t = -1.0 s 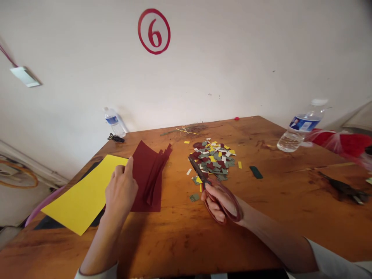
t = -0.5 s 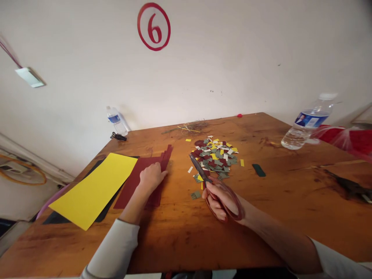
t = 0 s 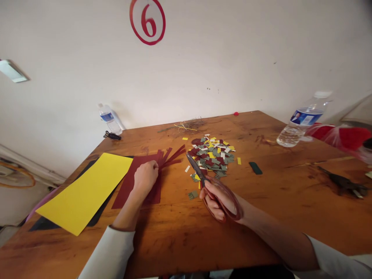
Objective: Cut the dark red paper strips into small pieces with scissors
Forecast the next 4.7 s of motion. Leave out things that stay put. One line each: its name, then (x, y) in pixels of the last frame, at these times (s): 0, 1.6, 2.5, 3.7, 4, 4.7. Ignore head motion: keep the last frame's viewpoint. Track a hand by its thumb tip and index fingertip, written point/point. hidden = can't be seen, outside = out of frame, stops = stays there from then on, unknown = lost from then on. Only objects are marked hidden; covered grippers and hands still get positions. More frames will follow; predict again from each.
scissors with reddish handles: (204, 180) (215, 174) hidden (234, 216) (231, 216) (226, 206)
wide dark red paper strip: (170, 160) (185, 162) (178, 161) (186, 184) (189, 157) (166, 163)
curved dark red paper strip: (164, 159) (157, 175) stops
left hand: (153, 168)/(158, 170) (214, 173)/(208, 181) (194, 160)/(190, 163) (199, 195)/(192, 190) (211, 163)/(204, 158) (189, 160)/(186, 165)
right hand: (203, 179)/(203, 196) (216, 178)/(213, 188) unknown

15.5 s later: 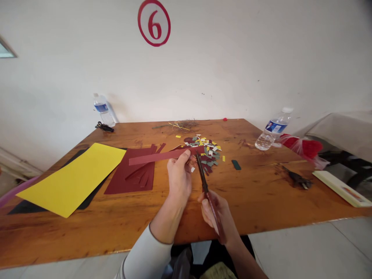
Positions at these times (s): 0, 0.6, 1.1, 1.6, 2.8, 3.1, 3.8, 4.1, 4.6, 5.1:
right hand: (198, 197)/(202, 207) (201, 196)/(199, 206) (195, 196)/(201, 206) (200, 196)/(197, 204) (207, 196)/(198, 205) (204, 196)/(199, 206) (200, 195)/(202, 205) stops

